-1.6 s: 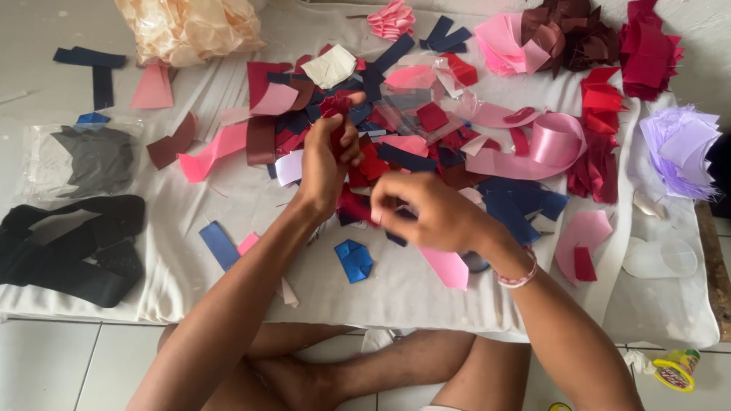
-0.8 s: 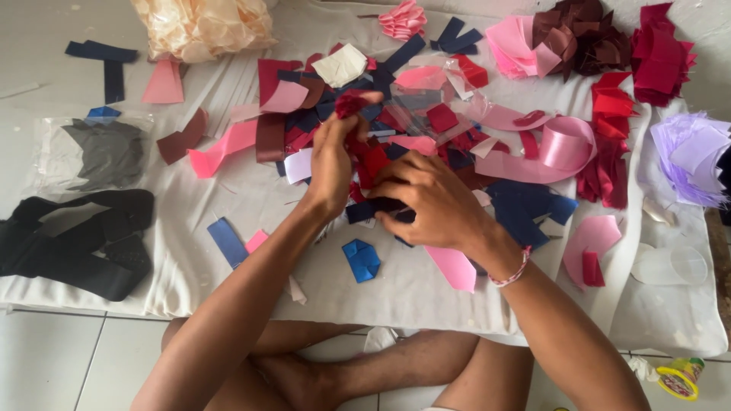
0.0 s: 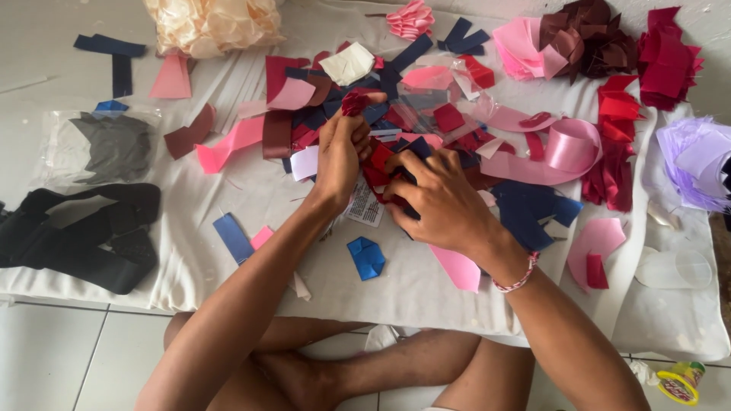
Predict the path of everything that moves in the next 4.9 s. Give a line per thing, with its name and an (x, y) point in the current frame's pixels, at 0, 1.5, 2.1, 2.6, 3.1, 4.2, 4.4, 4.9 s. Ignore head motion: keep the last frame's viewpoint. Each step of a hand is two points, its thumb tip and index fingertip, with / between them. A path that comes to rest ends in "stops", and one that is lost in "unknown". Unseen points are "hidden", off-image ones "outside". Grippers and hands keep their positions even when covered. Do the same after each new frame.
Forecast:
dark red ribbon rose: (354, 105) (350, 113) (349, 109) (349, 110) (351, 110) (350, 113) (349, 115) (347, 120)
plastic bag of cream petals: (215, 17) (215, 17) (215, 17) (215, 17) (215, 17) outside outside outside
left hand: (363, 121)/(364, 123) (355, 128)/(379, 114) (355, 114)/(364, 129) (356, 114)/(361, 130) (356, 117)/(373, 124) (345, 129)/(358, 119) (338, 130)/(362, 104) (342, 134)/(361, 133)
right hand: (393, 207)/(398, 196) (404, 184)/(409, 183) (415, 197)/(413, 178) (417, 164)/(422, 160) (401, 208)/(397, 189) outside outside outside

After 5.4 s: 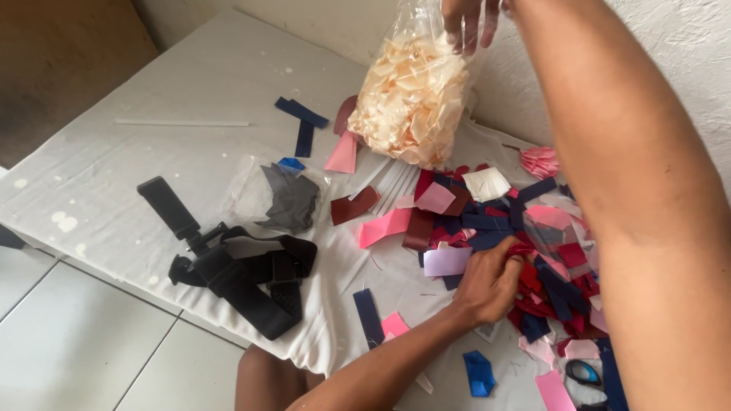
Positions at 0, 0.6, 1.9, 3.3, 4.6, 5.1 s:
dark red ribbon rose: (520, 250) (514, 249) (534, 274) (489, 234) (500, 240) (509, 251)
plastic bag of cream petals: (411, 97) (399, 117) stops
dark red ribbon petal: hidden hidden (556, 281) (552, 290) (542, 305) (539, 262)
left hand: (513, 261)/(527, 266) (504, 260)/(521, 262) (559, 302)/(563, 281) (492, 243)/(511, 244) (506, 245)/(524, 253) (513, 260)/(530, 259)
right hand: (479, 141)/(481, 137) (463, 65)/(459, 58) (559, 292)/(571, 273) (537, 285)/(555, 295) (526, 304)/(528, 288) (544, 287)/(546, 282)

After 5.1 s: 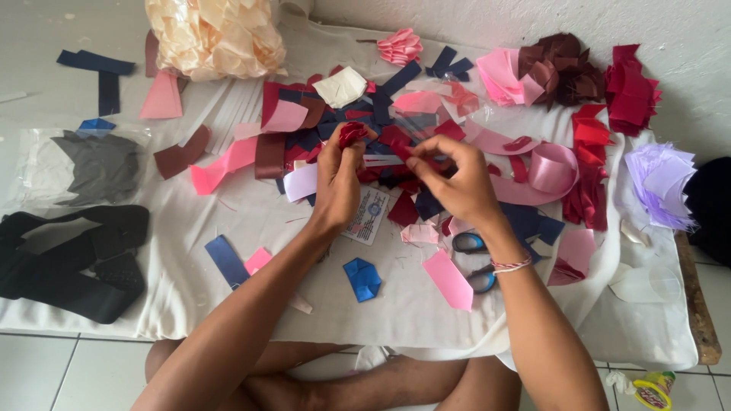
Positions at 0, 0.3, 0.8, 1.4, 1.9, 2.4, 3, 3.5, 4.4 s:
dark red ribbon rose: (352, 136) (372, 141) (350, 131) (348, 133) (351, 136) (363, 142) (332, 131) (336, 127) (349, 131)
dark red ribbon petal: (396, 140) (394, 138) (367, 164) hidden hidden hidden hidden hidden hidden
left hand: (357, 144)/(377, 138) (407, 154)/(406, 146) (361, 133)/(378, 135) (363, 132)/(381, 134) (363, 137)/(365, 148) (381, 137)/(393, 152) (348, 124)/(359, 148) (348, 136)/(369, 138) (359, 146)/(379, 148)
right hand: (408, 164)/(409, 159) (398, 162)/(407, 149) (396, 164)/(411, 129) (413, 151)/(418, 138) (406, 154)/(402, 155) (397, 161)/(408, 148) (417, 182)/(410, 146) (446, 159)/(438, 146) (447, 202)/(454, 179)

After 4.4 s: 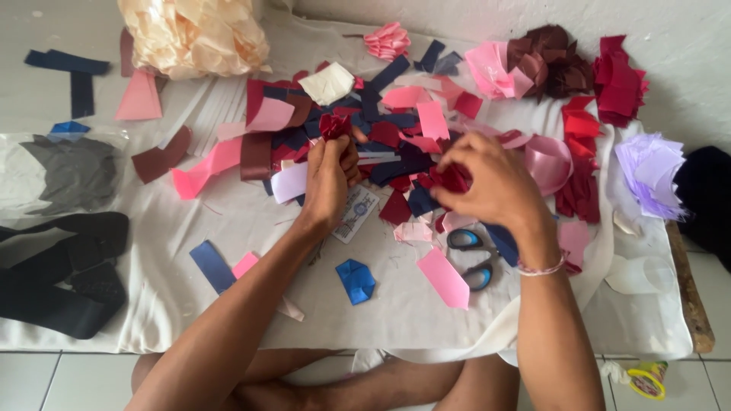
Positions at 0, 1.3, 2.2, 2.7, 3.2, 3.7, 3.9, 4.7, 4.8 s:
dark red ribbon rose: (335, 127) (340, 131) (350, 138) (361, 139) (354, 137) (371, 144) (369, 142) (353, 139) (346, 138)
dark red ribbon petal: (450, 178) (426, 167) (391, 159) (403, 160) (378, 159) (374, 163) (372, 164) (365, 169) (361, 165)
left hand: (346, 142)/(366, 143) (355, 149)/(370, 146) (364, 152)/(372, 151) (383, 161)/(389, 152) (375, 138)/(381, 147) (394, 159)/(393, 156) (387, 166)/(388, 160) (368, 147)/(376, 148) (359, 144)/(362, 144)
right hand: (437, 196)/(443, 173) (419, 160)/(423, 157) (389, 161)/(394, 143) (372, 172)/(391, 150) (380, 172)/(398, 140) (384, 171)/(393, 159) (391, 163)/(396, 163) (385, 178)/(389, 170) (412, 154)/(416, 149)

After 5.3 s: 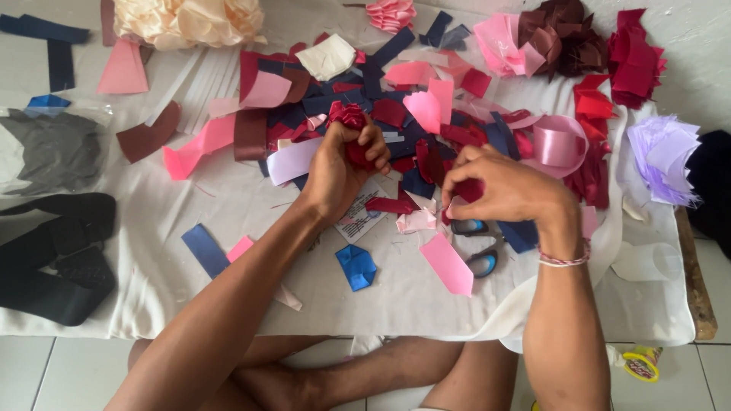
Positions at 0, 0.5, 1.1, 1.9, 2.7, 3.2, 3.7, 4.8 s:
dark red ribbon rose: (348, 119) (350, 117) (353, 117) (349, 117) (357, 124) (333, 114) (282, 108) (300, 108)
dark red ribbon petal: hidden hidden (452, 162) (446, 158) (387, 155) (358, 142) hidden hidden
left hand: (357, 133)/(360, 136) (362, 133)/(371, 133) (368, 136)/(380, 131) (367, 117)/(383, 125) (389, 138)/(394, 132) (349, 104)/(372, 108) (299, 99)/(326, 102) (317, 101)/(336, 111)
right hand: (448, 220)/(449, 200) (458, 186)/(456, 178) (453, 176)/(451, 161) (427, 160)/(420, 156) (382, 153)/(391, 144) (390, 148)/(403, 136) (440, 128)/(446, 119) (472, 26)/(470, 20)

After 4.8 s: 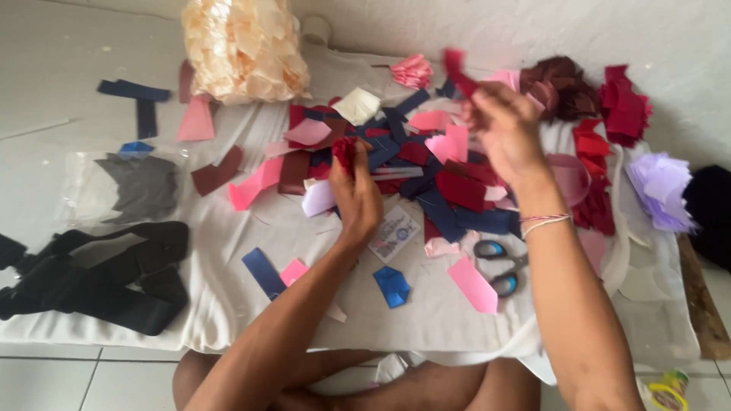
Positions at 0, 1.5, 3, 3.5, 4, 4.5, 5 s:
dark red ribbon rose: (345, 153) (362, 157) (376, 158) (394, 162) (390, 162) (368, 158) (367, 155)
pink satin ribbon roll: (568, 179) (530, 147) hidden (554, 168) stops
dark red ribbon petal: (458, 72) (562, 122) (519, 160) (427, 159) (406, 161) hidden hidden
light pink ribbon strip: hidden hidden (482, 177) (482, 177) (482, 177) (476, 157) (521, 143)
left hand: (359, 148)/(373, 155) (380, 154)/(390, 163) (392, 160)/(400, 169) (425, 171)/(417, 183) (402, 160)/(409, 176) (378, 153)/(396, 147) (381, 160)/(396, 145)
right hand: (476, 90)/(474, 85) (551, 144)/(548, 160) (521, 168)/(523, 161) (435, 183)/(440, 170) (404, 188)/(407, 185) (477, 173)/(477, 148) (481, 201)/(475, 169)

